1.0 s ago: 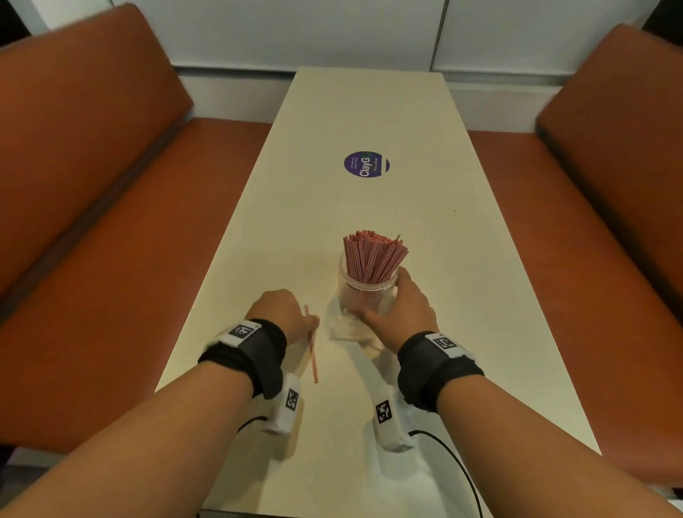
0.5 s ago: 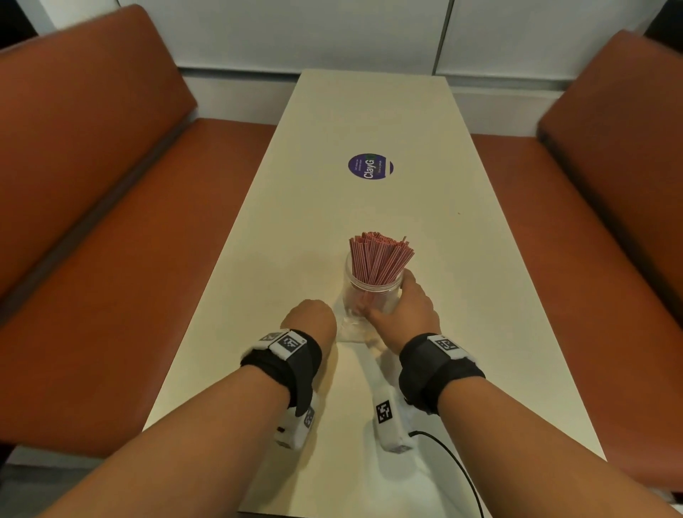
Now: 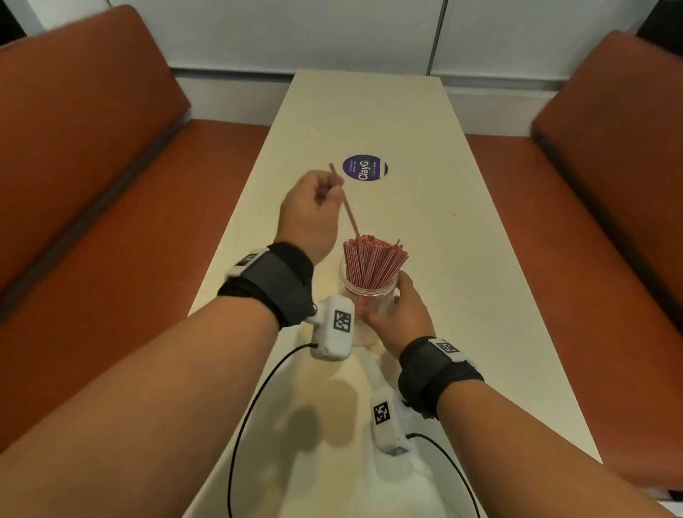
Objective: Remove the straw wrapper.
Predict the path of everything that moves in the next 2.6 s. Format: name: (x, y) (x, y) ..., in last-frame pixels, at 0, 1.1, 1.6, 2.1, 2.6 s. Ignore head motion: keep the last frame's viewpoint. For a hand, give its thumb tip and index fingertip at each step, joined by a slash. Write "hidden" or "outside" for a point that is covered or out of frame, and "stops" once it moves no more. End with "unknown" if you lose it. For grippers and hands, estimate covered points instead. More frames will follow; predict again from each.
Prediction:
clear plastic wrapper: (363, 334) (320, 338) (228, 385) (218, 408) (218, 402)
left hand: (335, 189)/(343, 182) (314, 317)/(320, 317) (221, 401)/(221, 407) (206, 434)/(231, 414) (214, 438)/(231, 419)
right hand: (350, 307)/(381, 273) (326, 338)/(325, 326) (258, 334)/(277, 334) (248, 393)/(239, 383) (242, 392)/(238, 373)

